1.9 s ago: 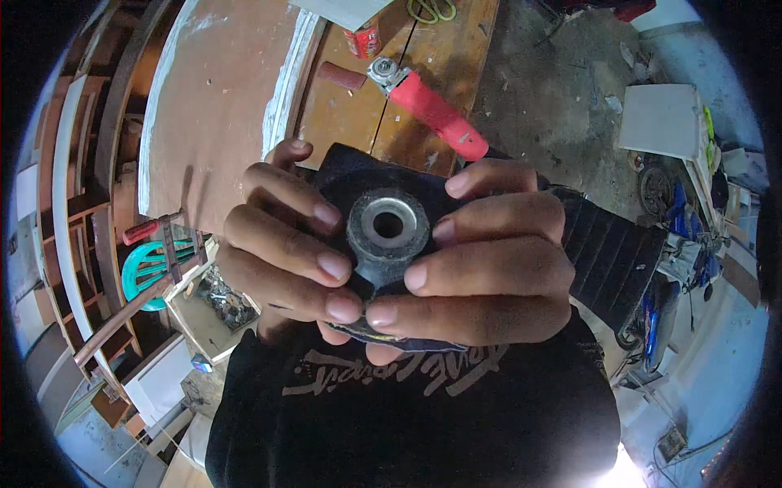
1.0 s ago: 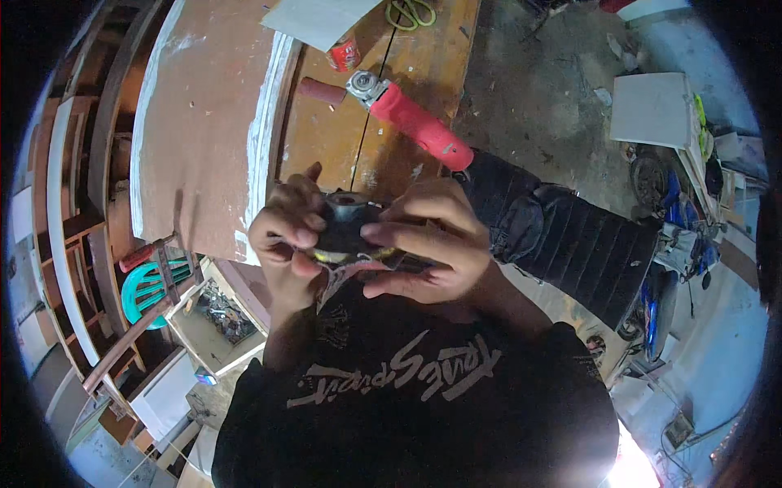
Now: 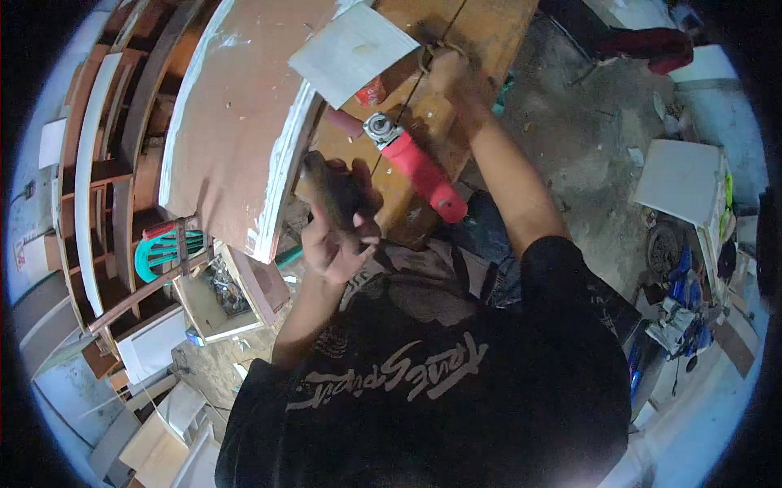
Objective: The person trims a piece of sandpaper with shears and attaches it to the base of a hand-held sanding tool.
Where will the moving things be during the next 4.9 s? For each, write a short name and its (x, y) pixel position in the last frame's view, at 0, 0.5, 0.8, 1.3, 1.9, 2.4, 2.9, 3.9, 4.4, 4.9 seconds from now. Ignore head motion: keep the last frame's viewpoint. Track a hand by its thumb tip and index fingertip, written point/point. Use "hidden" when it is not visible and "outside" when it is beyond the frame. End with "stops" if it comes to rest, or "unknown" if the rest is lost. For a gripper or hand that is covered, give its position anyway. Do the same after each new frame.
round sanding pad with red sandpaper: (332, 199) (298, 240) (319, 205) (353, 175) (341, 293) (348, 294) (353, 255) (372, 203) (372, 214) (373, 218)
shears with yellow-green handles: (437, 54) (441, 67) (493, 136) (423, 255) (437, 290) (446, 287) (454, 280) (456, 264) stops
left hand: (297, 203)/(329, 168) (287, 190)/(297, 195) (281, 167)/(307, 160) (351, 215)/(355, 149) (305, 284)/(322, 290) (314, 279)/(321, 275) (376, 291)/(363, 224) (405, 260)/(407, 191) (403, 259)/(403, 181) (403, 253)/(402, 179)
right hand: (421, 64)/(429, 60) (445, 71)/(459, 66) (468, 144)/(471, 134) (375, 303)/(445, 209) (426, 269)/(468, 245) (460, 273)/(475, 242) (429, 276)/(488, 240) (411, 290)/(488, 224) (413, 285)/(494, 238) (423, 276)/(509, 227)

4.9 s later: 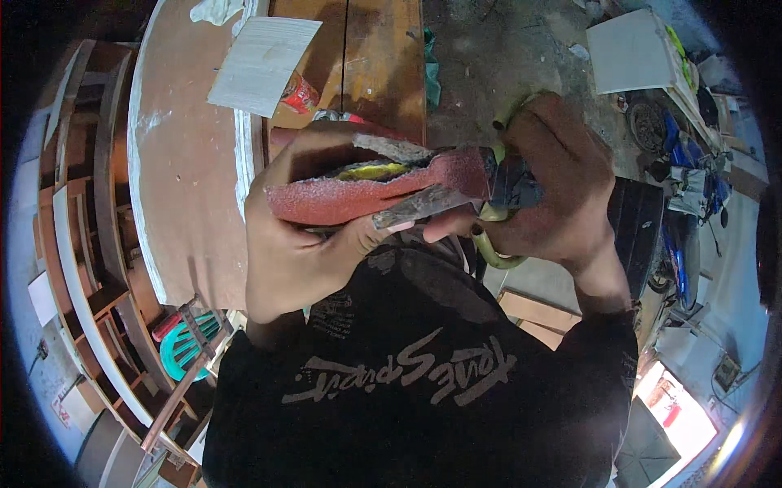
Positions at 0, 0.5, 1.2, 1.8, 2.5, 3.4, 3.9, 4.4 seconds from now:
round sanding pad with red sandpaper: (352, 192) (362, 176) (357, 187) (358, 187) (379, 173) (337, 160) (353, 259) (359, 258)
shears with yellow-green handles: (470, 192) (474, 188) (472, 192) (473, 193) (474, 185) (473, 187) (500, 212) (503, 220)
left hand: (405, 216)/(366, 136) (415, 209)/(382, 132) (407, 212)/(378, 144) (401, 209)/(377, 145) (398, 200)/(384, 138) (358, 220)/(334, 135) (358, 310)/(327, 302) (288, 316)/(296, 295)
right hand: (439, 234)/(507, 133) (428, 233)/(495, 130) (439, 243)/(489, 136) (453, 234)/(504, 148) (442, 207)/(502, 127) (444, 224)/(504, 150) (450, 212)/(512, 149) (492, 176)/(512, 156)

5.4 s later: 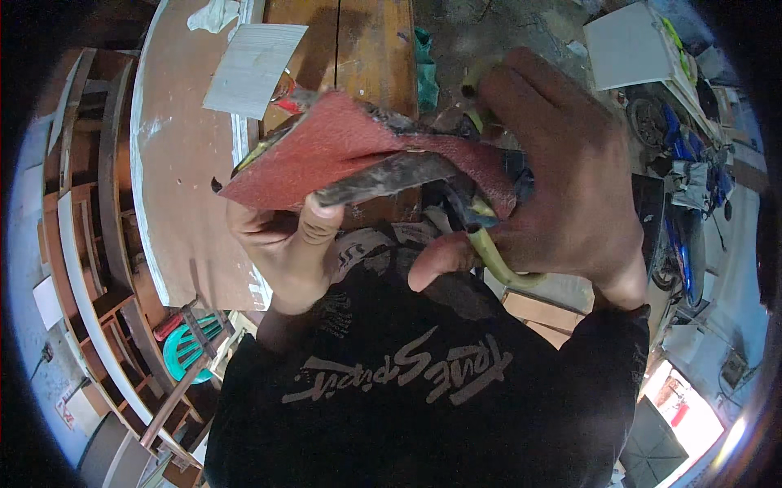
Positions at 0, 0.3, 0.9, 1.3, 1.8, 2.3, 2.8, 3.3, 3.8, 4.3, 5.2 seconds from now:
round sanding pad with red sandpaper: (324, 152) (327, 152) (330, 152) (334, 158) (346, 154) (350, 162) (356, 160) (354, 163) (350, 171) (357, 162) (322, 123)
shears with yellow-green handles: (455, 177) (461, 167) (472, 160) (475, 159) (476, 156) (477, 160) (475, 158) (470, 166) (467, 179) (467, 170) (456, 170)
left hand: (322, 199)/(294, 150) (337, 190)/(299, 132) (357, 188)/(324, 128) (367, 194)/(335, 122) (372, 182)/(349, 123) (386, 185)/(367, 136) (385, 182)/(382, 135) (385, 183)/(374, 143) (380, 193)/(378, 148) (375, 183)/(372, 135) (306, 150)/(306, 93)
right hand: (425, 254)/(487, 108) (441, 241)/(502, 123) (447, 218)/(495, 113) (454, 217)/(507, 119) (461, 213)/(511, 126) (453, 205)/(509, 123) (462, 219)/(492, 118) (450, 217)/(489, 118) (462, 224)/(498, 125) (460, 227)/(488, 123) (409, 235)/(427, 129)

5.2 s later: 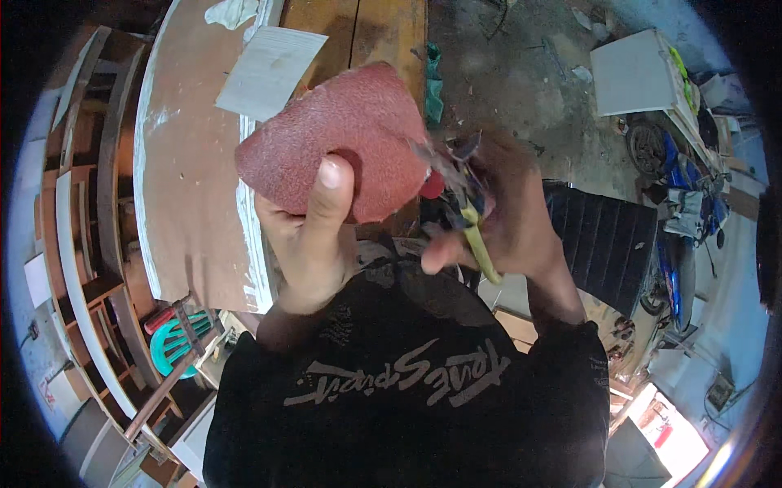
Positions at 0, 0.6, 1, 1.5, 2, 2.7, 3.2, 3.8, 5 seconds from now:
round sanding pad with red sandpaper: (338, 143) (333, 160) (319, 135) (339, 236) (340, 264) (339, 132) (349, 139) (357, 147) (345, 157)
shears with yellow-green handles: (459, 195) (467, 200) (480, 183) (480, 219) (515, 225) (486, 157) (493, 162) (488, 175) (476, 191)
left hand: (324, 169)/(323, 110) (347, 176)/(334, 129) (363, 144)/(336, 103) (322, 271)/(297, 201) (296, 289)/(284, 246) (384, 128)/(370, 91) (404, 152)/(398, 104) (393, 168)/(391, 115) (387, 195)/(392, 142)
right hand: (412, 254)/(434, 154) (427, 272)/(462, 166) (432, 284)/(458, 150) (481, 183)/(500, 154) (520, 201)/(551, 171) (438, 226)/(491, 131) (456, 240)/(501, 132) (446, 243)/(495, 132) (445, 237)/(493, 127)

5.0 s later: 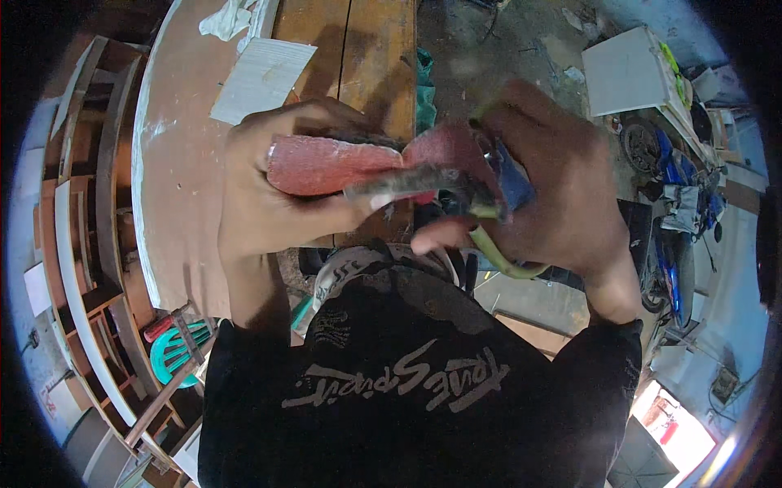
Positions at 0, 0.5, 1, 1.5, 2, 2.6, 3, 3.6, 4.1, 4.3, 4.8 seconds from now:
round sanding pad with red sandpaper: (336, 162) (352, 122) (351, 153) (350, 159) (348, 167) (352, 177) (338, 158) (327, 161) (345, 157) (347, 161) (350, 175)
shears with yellow-green handles: (464, 193) (464, 162) (475, 195) (469, 190) (469, 186) (474, 190) (469, 174) (459, 175) (463, 169) (459, 165) (466, 190)
left hand: (377, 199)/(381, 147) (337, 167)/(313, 102) (389, 171)/(341, 126) (407, 191)/(348, 140) (410, 207)/(355, 145) (406, 209)/(369, 148) (398, 194)/(365, 132) (385, 192)/(349, 136) (395, 180)/(362, 133) (400, 182)/(366, 140) (399, 207)/(378, 145)
right hand: (435, 239)/(480, 130) (412, 209)/(445, 125) (428, 269)/(454, 141) (427, 241)/(464, 131) (423, 252)/(478, 130) (446, 242)/(488, 132) (427, 243)/(481, 129) (421, 262)/(471, 137) (427, 244)/(483, 136) (419, 255)/(476, 140) (430, 252)/(481, 146)

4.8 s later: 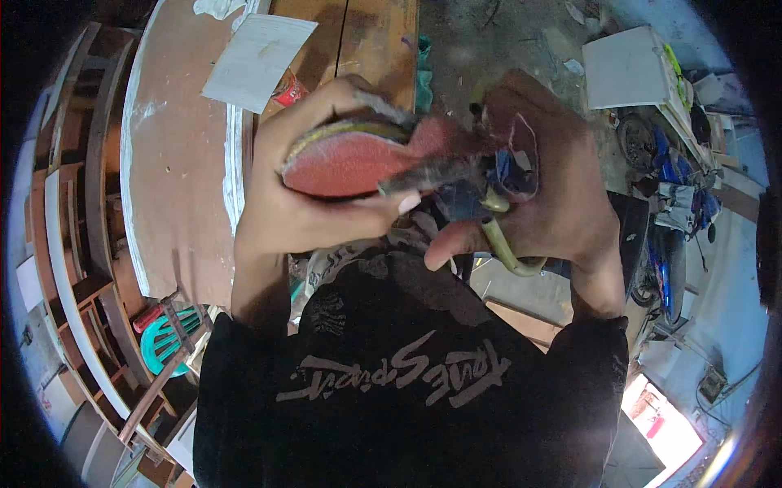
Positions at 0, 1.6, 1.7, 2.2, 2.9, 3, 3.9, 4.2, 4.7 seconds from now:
round sanding pad with red sandpaper: (352, 156) (334, 192) (330, 194) (337, 193) (335, 202) (327, 224) (349, 200) (293, 210) (302, 218)
shears with yellow-green handles: (477, 177) (431, 189) (428, 189) (432, 192) (480, 141) (533, 106) (524, 193) (484, 168) (365, 80)
left hand: (404, 193)/(384, 125) (351, 238)/(352, 170) (350, 241)/(352, 173) (349, 234)/(368, 163) (366, 222)/(358, 154) (342, 223)/(336, 143) (378, 238)/(352, 164) (303, 227)/(285, 192) (265, 215)/(292, 193)
right hand: (435, 241)/(495, 131) (418, 248)/(426, 107) (416, 254)/(424, 111) (422, 256)/(425, 118) (518, 95)/(448, 111) (490, 106)/(524, 88) (504, 173)/(511, 180) (460, 149)/(485, 156) (365, 85)/(381, 79)

